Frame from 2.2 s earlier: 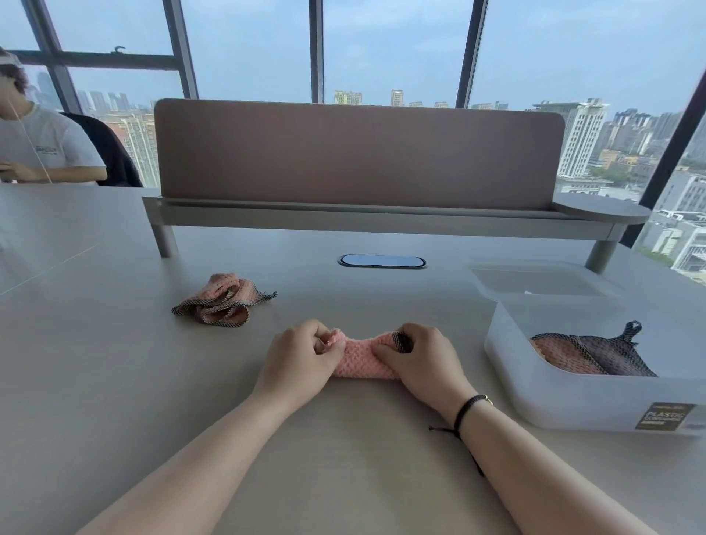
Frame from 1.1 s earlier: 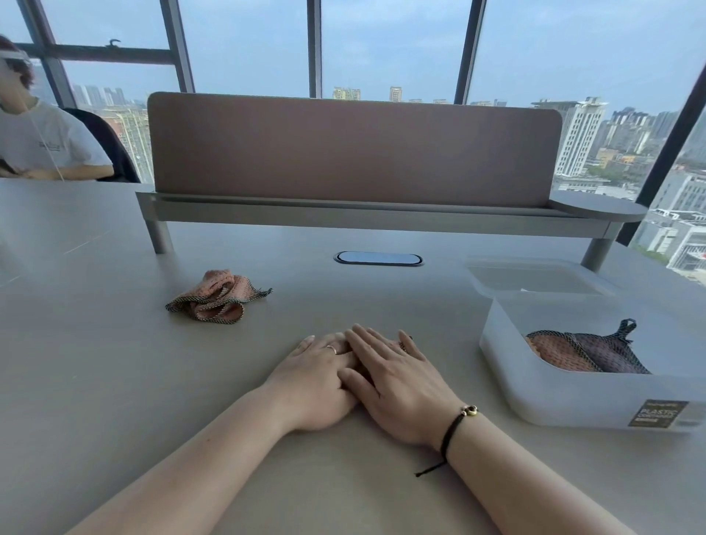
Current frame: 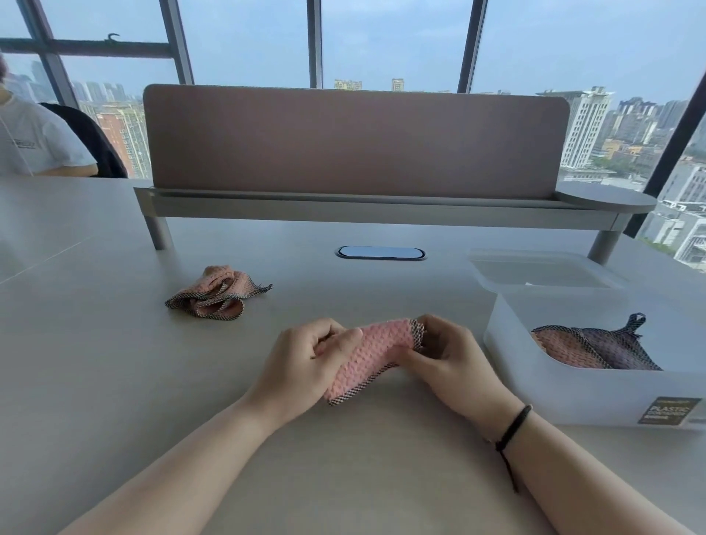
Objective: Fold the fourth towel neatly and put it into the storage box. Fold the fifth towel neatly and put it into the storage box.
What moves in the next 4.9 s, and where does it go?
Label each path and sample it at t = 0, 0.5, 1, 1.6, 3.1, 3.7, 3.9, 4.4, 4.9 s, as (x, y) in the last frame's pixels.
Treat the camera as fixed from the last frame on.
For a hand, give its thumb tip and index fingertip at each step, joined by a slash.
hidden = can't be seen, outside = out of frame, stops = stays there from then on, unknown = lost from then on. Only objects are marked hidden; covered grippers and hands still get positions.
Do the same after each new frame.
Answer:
pink towel with checkered trim: (372, 355) (390, 361) (379, 359) (485, 300) (538, 358) stops
orange-brown towel with checkered trim: (217, 293) (217, 293) (217, 293) (217, 293) (217, 293) (287, 304) (336, 328) (330, 336) (338, 359)
left hand: (362, 333)/(352, 351) (375, 382)/(375, 334) (392, 399)/(397, 348) (506, 358)/(481, 252) (353, 301)/(350, 285) (307, 337)/(317, 324) (343, 358)/(365, 352) (342, 361)/(352, 346) (345, 342)/(329, 346)
right hand: (391, 352)/(398, 342) (410, 335)/(417, 324) (385, 349)/(406, 298) (485, 310)/(469, 251) (471, 266)/(467, 273) (327, 370)/(335, 323) (339, 370)/(333, 333) (363, 363)/(345, 344) (342, 371)/(366, 379)

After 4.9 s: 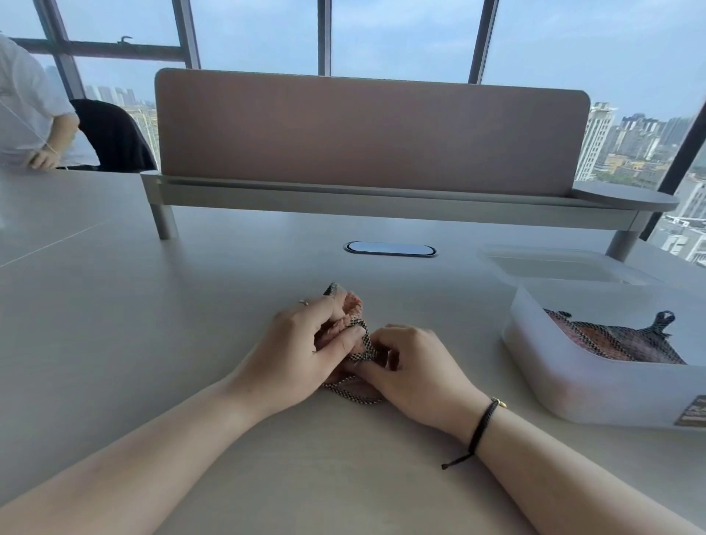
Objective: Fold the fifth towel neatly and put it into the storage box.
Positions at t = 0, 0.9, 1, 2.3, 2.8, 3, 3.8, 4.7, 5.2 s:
orange-brown towel with checkered trim: (351, 347) (344, 328) (343, 318) (352, 380) (352, 363) (355, 384) (359, 407) (337, 392) (342, 391)
left hand: (359, 329)/(342, 333) (302, 304)/(312, 285) (283, 297)/(295, 281) (273, 300)/(265, 300) (254, 289)/(262, 284) (254, 330)/(266, 319) (272, 346)/(266, 359) (280, 317)/(276, 344) (266, 331)/(268, 339)
right hand: (355, 360)/(380, 369) (410, 302)/(395, 307) (413, 296)/(401, 300) (424, 307)/(430, 321) (439, 309)/(429, 309) (455, 325)/(447, 337) (469, 342)/(461, 380) (340, 374)/(355, 336) (350, 387)/(364, 339)

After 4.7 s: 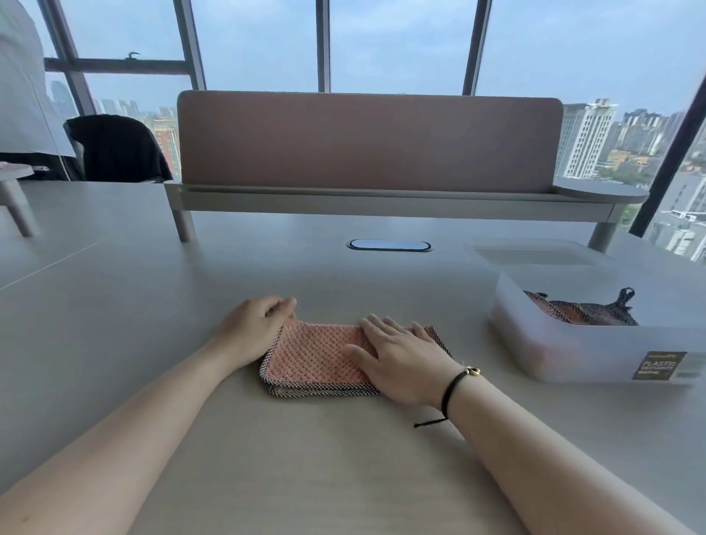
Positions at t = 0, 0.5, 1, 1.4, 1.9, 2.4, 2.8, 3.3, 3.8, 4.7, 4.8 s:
orange-brown towel with checkered trim: (344, 357) (349, 356) (351, 360) (362, 353) (365, 346) (363, 349) (360, 347) (366, 340) (369, 332) (376, 362) (375, 362)
left hand: (294, 301)/(291, 325) (283, 314)/(284, 321) (334, 361)/(339, 324) (310, 331)/(302, 332) (338, 356)/(340, 346) (360, 349)/(359, 307) (354, 355)/(356, 311) (350, 399)/(354, 385) (357, 340)/(362, 336) (360, 326)/(356, 316) (360, 327)/(357, 322)
right hand: (346, 344)/(359, 317) (355, 354)/(366, 319) (361, 341)/(373, 315) (373, 343)/(398, 353) (396, 331)/(362, 319) (368, 401)/(357, 354) (362, 413)/(347, 365) (370, 400)/(356, 352) (395, 343)/(416, 359) (392, 330)/(397, 328) (393, 330)/(397, 328)

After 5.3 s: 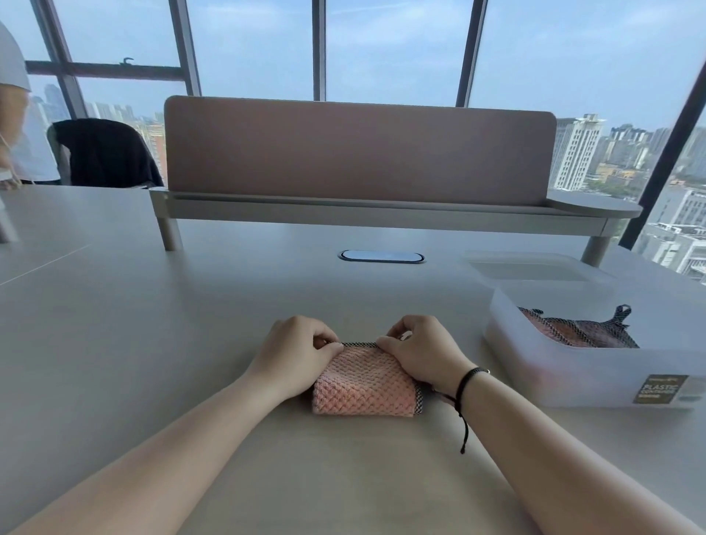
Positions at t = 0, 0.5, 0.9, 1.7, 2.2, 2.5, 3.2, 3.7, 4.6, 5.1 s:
orange-brown towel with checkered trim: (365, 381) (366, 379) (355, 398) (364, 383) (366, 361) (369, 358) (370, 353) (382, 358) (371, 355) (376, 355)
left hand: (342, 340)/(340, 342) (332, 335)/(336, 338) (352, 381)/(363, 337) (359, 427)/(353, 399) (348, 353)/(341, 362) (351, 375)/(349, 360) (345, 329)/(331, 341) (397, 376)/(383, 326) (370, 375)/(372, 322) (369, 355)/(363, 342)
right hand: (377, 336)/(386, 341) (383, 346)/(398, 326) (357, 379)/(342, 365) (356, 420)/(351, 344) (378, 379)/(375, 358) (385, 360)/(408, 373) (376, 338)/(387, 339) (379, 336)/(385, 338) (357, 371)/(371, 322) (361, 382)/(372, 334)

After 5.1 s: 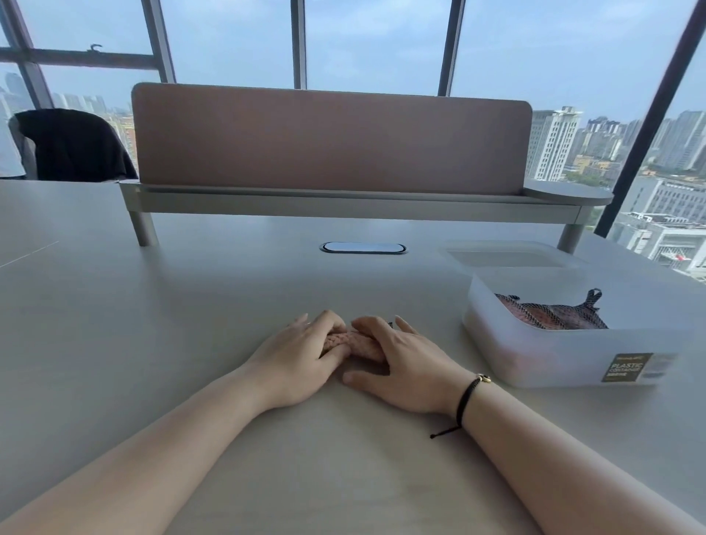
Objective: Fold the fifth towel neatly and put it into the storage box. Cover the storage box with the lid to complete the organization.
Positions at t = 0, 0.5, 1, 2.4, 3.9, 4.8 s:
orange-brown towel with checkered trim: (356, 344) (363, 348) (360, 331) (576, 303) (348, 336) (348, 336)
translucent plastic storage box with hinged lid: (566, 327) (566, 327) (566, 327) (566, 327) (359, 348) (356, 341)
left hand: (349, 344)/(344, 332) (362, 363)/(364, 355) (356, 352)/(339, 313) (486, 279)/(511, 268) (285, 296)/(320, 289) (233, 260)/(284, 260)
right hand: (342, 371)/(353, 324) (372, 331)/(367, 333) (369, 330)/(384, 309) (581, 323)/(557, 295) (424, 281)/(412, 292) (465, 257)/(413, 267)

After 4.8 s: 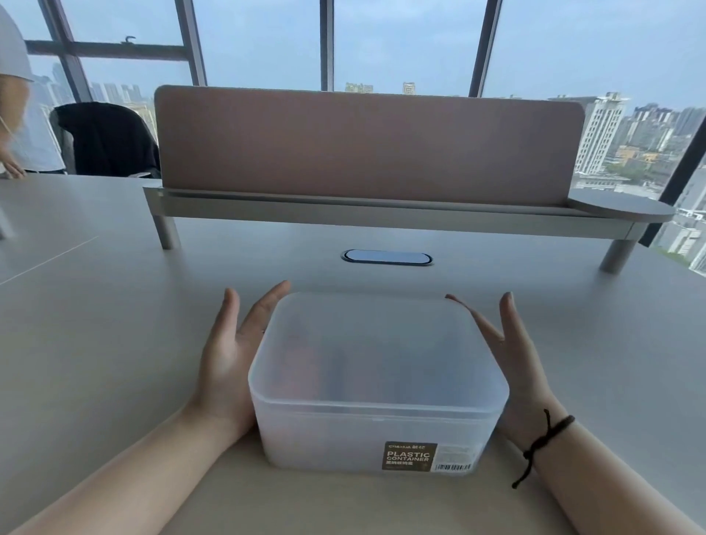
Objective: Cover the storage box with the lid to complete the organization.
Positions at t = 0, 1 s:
left hand: (246, 292)/(300, 287) (286, 334)/(318, 336)
right hand: (502, 292)/(441, 297) (452, 423)/(458, 324)

